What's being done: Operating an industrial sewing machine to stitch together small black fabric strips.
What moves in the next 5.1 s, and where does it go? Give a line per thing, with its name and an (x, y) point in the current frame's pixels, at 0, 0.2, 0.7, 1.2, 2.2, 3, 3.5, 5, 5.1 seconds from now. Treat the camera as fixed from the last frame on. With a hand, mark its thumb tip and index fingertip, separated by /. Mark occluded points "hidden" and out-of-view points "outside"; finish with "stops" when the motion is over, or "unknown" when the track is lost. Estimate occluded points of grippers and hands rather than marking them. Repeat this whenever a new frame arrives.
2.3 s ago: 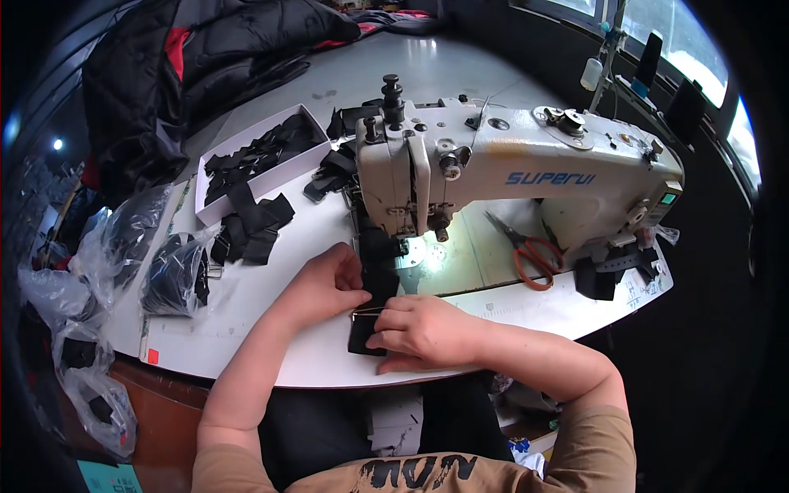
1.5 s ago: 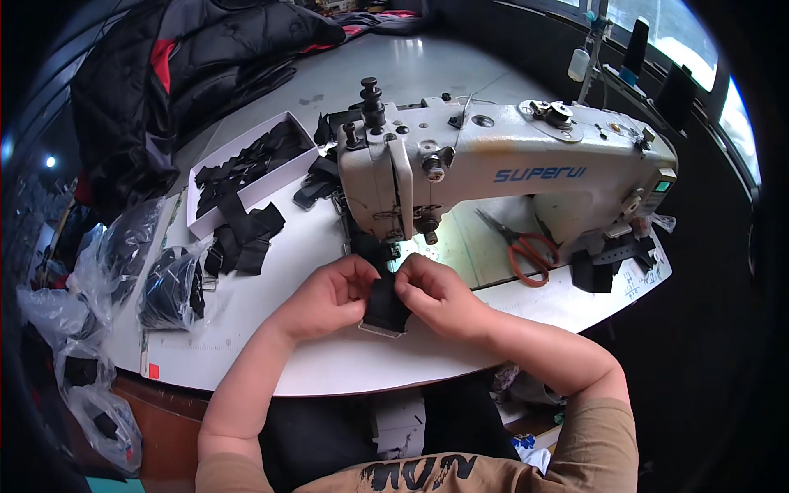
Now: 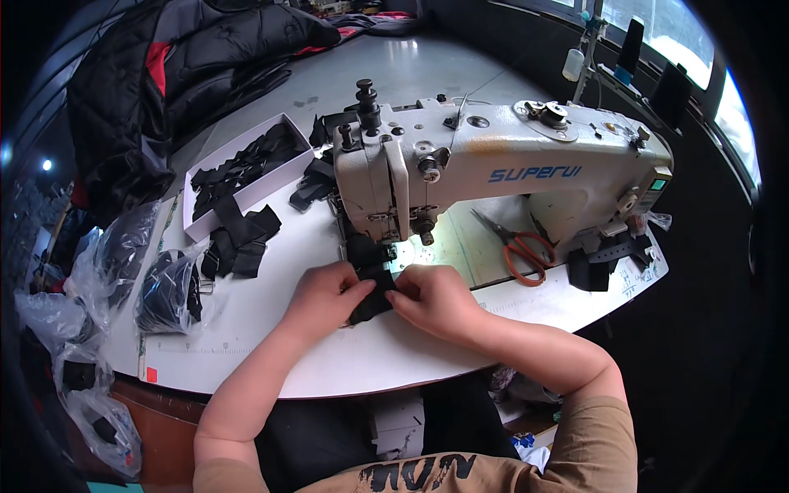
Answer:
black fabric strip with metal buckle: (372, 297) (384, 291) (384, 289) (390, 280) (395, 280) (388, 281) (385, 277) (377, 253) (375, 253)
left hand: (373, 288)/(353, 294) (385, 284)/(364, 282) (383, 277)/(367, 275) (388, 300)/(387, 287) (391, 300)/(394, 279) (391, 302)/(391, 275) (385, 295)/(389, 268) (370, 280)/(384, 265) (368, 276)/(382, 261)
right hand: (390, 297)/(403, 292) (401, 296)/(415, 294) (402, 292)/(418, 288) (406, 291)/(419, 289) (409, 292)/(407, 277) (407, 297)/(403, 283) (407, 296)/(403, 281) (420, 293)/(404, 269) (419, 292)/(402, 268)

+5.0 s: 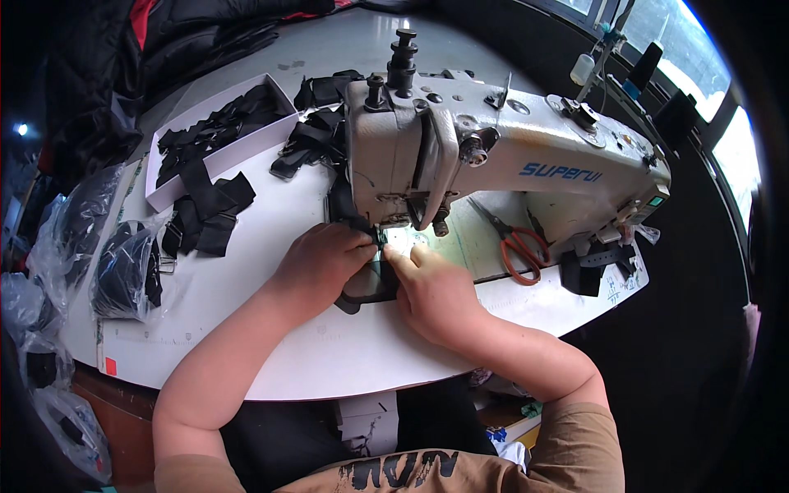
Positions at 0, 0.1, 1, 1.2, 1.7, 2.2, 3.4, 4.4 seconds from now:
black fabric strip with metal buckle: (367, 238) (364, 237) (349, 226) stops
black fabric strip with metal buckle: (213, 233) (213, 233) (229, 236) (233, 241) (356, 285) (368, 287) (366, 295) (369, 287)
left hand: (352, 266)/(369, 250) (350, 262)/(366, 245) (232, 231)/(226, 202) (235, 232)/(228, 214) (348, 267)/(345, 256) (353, 283)/(360, 279) (361, 266)/(370, 259) (360, 294)/(332, 273)
right hand: (407, 284)/(391, 256) (406, 283)/(389, 255) (415, 269)/(400, 260) (412, 269)/(399, 260) (369, 292)/(374, 267) (379, 283)/(373, 263) (365, 313)/(381, 298) (382, 287)/(399, 292)

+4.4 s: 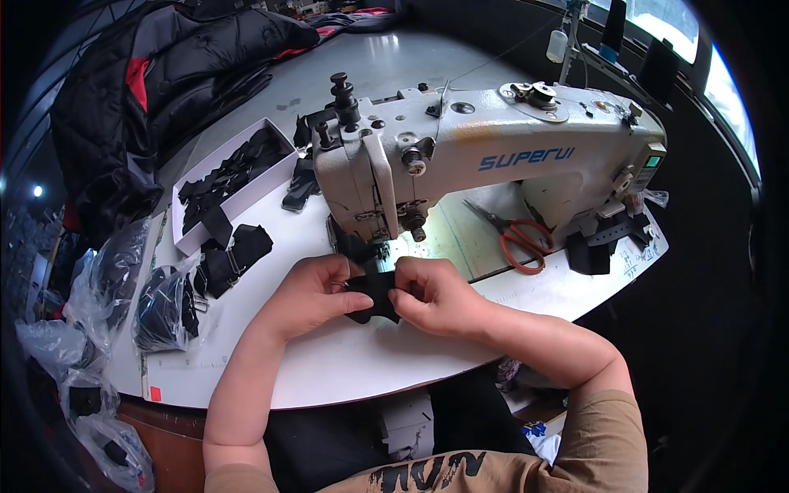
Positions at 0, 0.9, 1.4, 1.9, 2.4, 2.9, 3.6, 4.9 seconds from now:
black fabric strip with metal buckle: (375, 296) (369, 278) (377, 283) (392, 280) (395, 281) (395, 284) (390, 285) (384, 275)
left hand: (371, 304)/(345, 288) (358, 268)/(358, 266) (366, 290)/(357, 274) (386, 298)/(389, 273) (386, 299)/(388, 275) (386, 300)/(389, 276) (380, 298)/(389, 274) (369, 285)/(381, 265)
right hand: (390, 295)/(406, 297) (380, 282)/(391, 275) (396, 290)/(415, 286) (405, 282)/(416, 277) (410, 283)/(424, 284) (409, 290)/(410, 277) (403, 299)/(401, 286) (403, 295)/(398, 275)

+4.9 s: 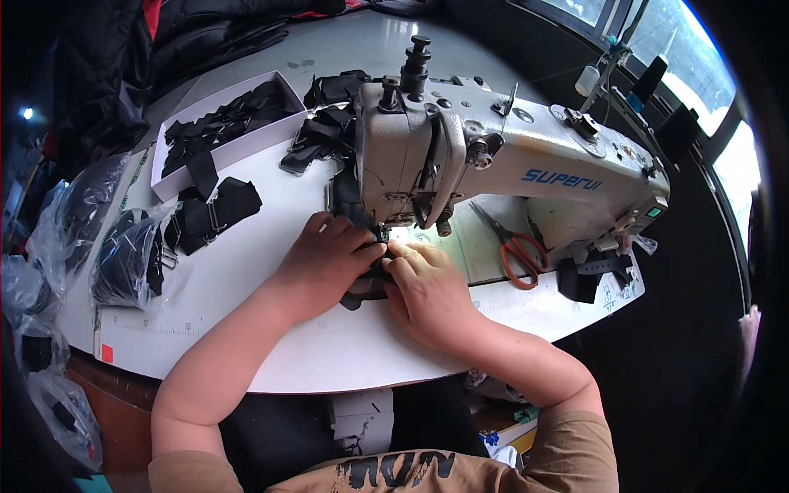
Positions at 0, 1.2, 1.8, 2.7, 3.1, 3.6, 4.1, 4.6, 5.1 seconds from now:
black fabric strip with metal buckle: (378, 261) (367, 227) (353, 222) stops
black fabric strip with metal buckle: (229, 205) (229, 205) (229, 205) (241, 214) (344, 278) (366, 271) (370, 277) (360, 275) (374, 271)
left hand: (358, 268)/(374, 251) (359, 254)/(365, 235) (319, 220)/(324, 211) (235, 204)/(225, 199) (339, 265)/(350, 250) (351, 294)/(363, 287) (358, 308)/(354, 300) (352, 277)/(340, 252) (354, 262)/(348, 246)
right hand: (392, 286)/(391, 264) (397, 281)/(390, 250) (405, 272)/(395, 260) (401, 270)/(392, 260) (368, 313)/(367, 297) (382, 287)/(391, 287) (384, 265)/(384, 268) (378, 283)/(396, 290) (388, 275)/(408, 281)

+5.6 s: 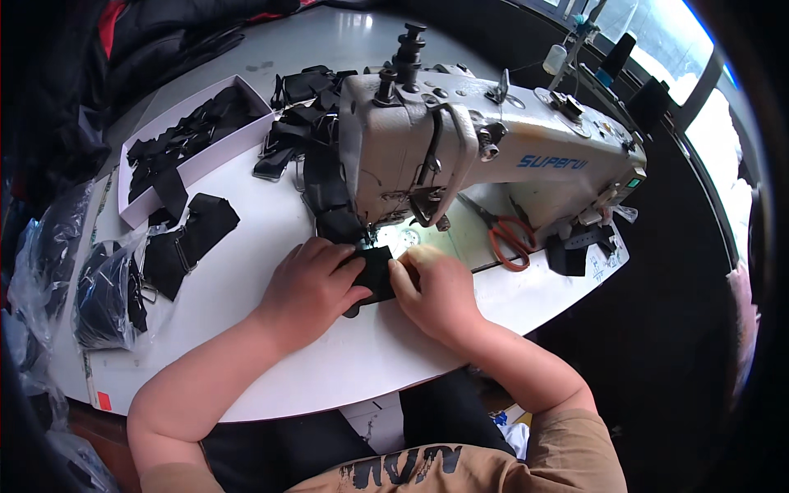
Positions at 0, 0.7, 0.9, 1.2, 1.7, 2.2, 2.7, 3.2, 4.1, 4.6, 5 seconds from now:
black fabric strip with metal buckle: (374, 272) (376, 273) (379, 272) (372, 271) (371, 271) (369, 263) (368, 256) (346, 225) stops
black fabric strip with metal buckle: (174, 256) (174, 256) (174, 256) (174, 256) (174, 256) (174, 256) (174, 256) (174, 256) (185, 251) (176, 259) (286, 272)
left hand: (361, 296)/(359, 266) (363, 299)/(371, 264) (362, 298)/(371, 264) (358, 289)/(367, 265) (355, 284)/(368, 253) (354, 281)/(365, 251) (351, 274)/(363, 252) (340, 267)/(353, 246) (196, 260)/(182, 240) (193, 257)/(171, 249) (290, 265)/(294, 252)
right hand: (393, 267)/(405, 272) (390, 269)/(403, 271) (389, 273)/(395, 262) (386, 282)/(383, 265) (386, 287)/(382, 273) (382, 286)/(383, 270) (380, 285)/(380, 266) (381, 278)/(373, 252) (389, 267)/(388, 266) (388, 268)/(384, 265) (364, 310)/(350, 287)

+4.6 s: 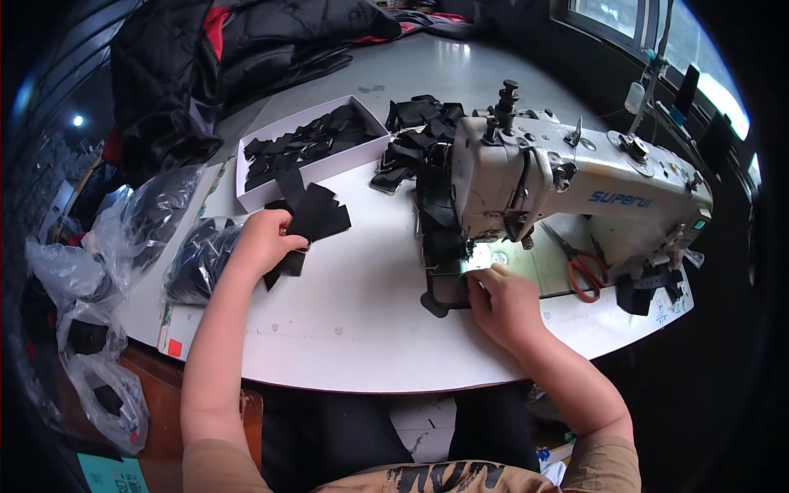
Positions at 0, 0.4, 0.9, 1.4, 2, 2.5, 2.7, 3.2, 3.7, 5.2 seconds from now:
black fabric strip with metal buckle: (291, 243) (395, 265) (451, 284) (445, 308) (462, 285) (471, 283) (471, 283) (472, 283) (467, 283) (464, 260)
left hand: (303, 246)/(283, 236) (395, 264)/(399, 255) (430, 316)/(442, 307) (425, 308)/(421, 310) (444, 277)/(426, 273) (454, 306)/(456, 281) (454, 307)/(460, 280) (453, 300)/(461, 281) (452, 299)/(464, 272) (439, 281)/(457, 264)
right hand: (476, 282)/(473, 280) (450, 315)/(443, 291) (449, 307)/(462, 303) (448, 301)/(451, 289) (467, 291)/(481, 291) (480, 287)/(491, 290) (481, 286)/(492, 290) (474, 291)/(478, 282) (472, 298)/(471, 284) (474, 300)/(470, 276)

